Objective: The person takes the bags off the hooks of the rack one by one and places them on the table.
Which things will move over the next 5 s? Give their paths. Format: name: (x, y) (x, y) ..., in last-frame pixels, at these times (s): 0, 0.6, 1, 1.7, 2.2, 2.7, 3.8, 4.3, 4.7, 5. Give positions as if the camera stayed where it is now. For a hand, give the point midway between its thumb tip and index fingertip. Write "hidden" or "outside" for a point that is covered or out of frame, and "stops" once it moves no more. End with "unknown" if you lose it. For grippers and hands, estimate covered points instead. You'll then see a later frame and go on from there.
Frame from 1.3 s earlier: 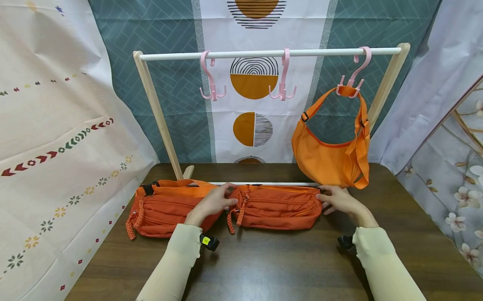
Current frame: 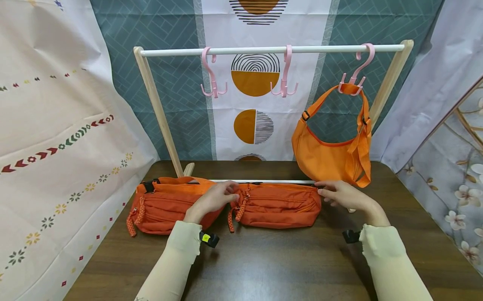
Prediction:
left hand: (237, 191) (246, 183) (252, 174) (257, 157) (269, 146) (280, 136) (287, 138) (294, 129) (301, 124) (305, 119)
right hand: (315, 188) (316, 174) (329, 161) (354, 131) (368, 107) (375, 86) (364, 53) stops

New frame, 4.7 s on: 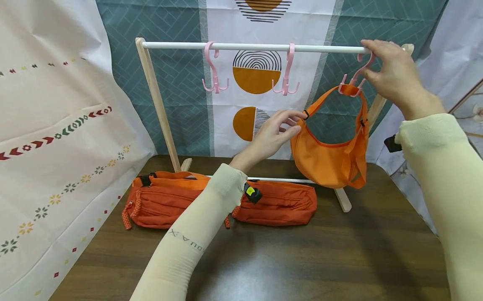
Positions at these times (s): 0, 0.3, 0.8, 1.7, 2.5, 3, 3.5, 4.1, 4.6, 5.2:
bright orange shoulder bag: (329, 161) (329, 161) (329, 161) (329, 161) (331, 160) (329, 160) (330, 161) (333, 162) (337, 163) (340, 163)
left hand: (302, 122) (306, 118) (319, 112) (327, 99) (322, 104) (313, 110) (315, 101) (337, 88) (345, 83) (350, 82)

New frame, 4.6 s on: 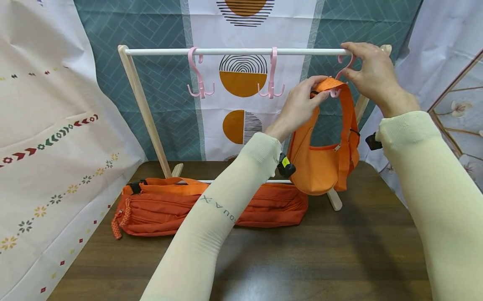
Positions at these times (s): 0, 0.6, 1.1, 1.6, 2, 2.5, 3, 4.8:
bright orange shoulder bag: (322, 162) (324, 162) (318, 169) (310, 174) (309, 171) (309, 172) (312, 173) (369, 201)
left hand: (327, 85) (331, 83) (324, 92) (315, 99) (311, 95) (312, 94) (303, 106) (310, 182)
right hand: (342, 56) (342, 56) (344, 56) (350, 66) (354, 104) (337, 151) (342, 155) (417, 157)

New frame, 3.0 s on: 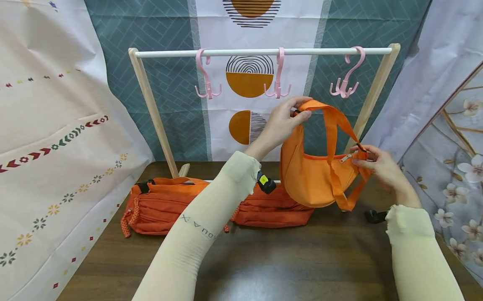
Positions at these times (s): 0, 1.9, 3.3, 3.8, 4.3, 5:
bright orange shoulder bag: (319, 173) (379, 202) (378, 208) (376, 207) (372, 208) (366, 208)
left hand: (310, 106) (317, 182) (319, 188) (324, 190) (323, 190) (336, 208)
right hand: (350, 155) (427, 157) (410, 177) (411, 175) unknown

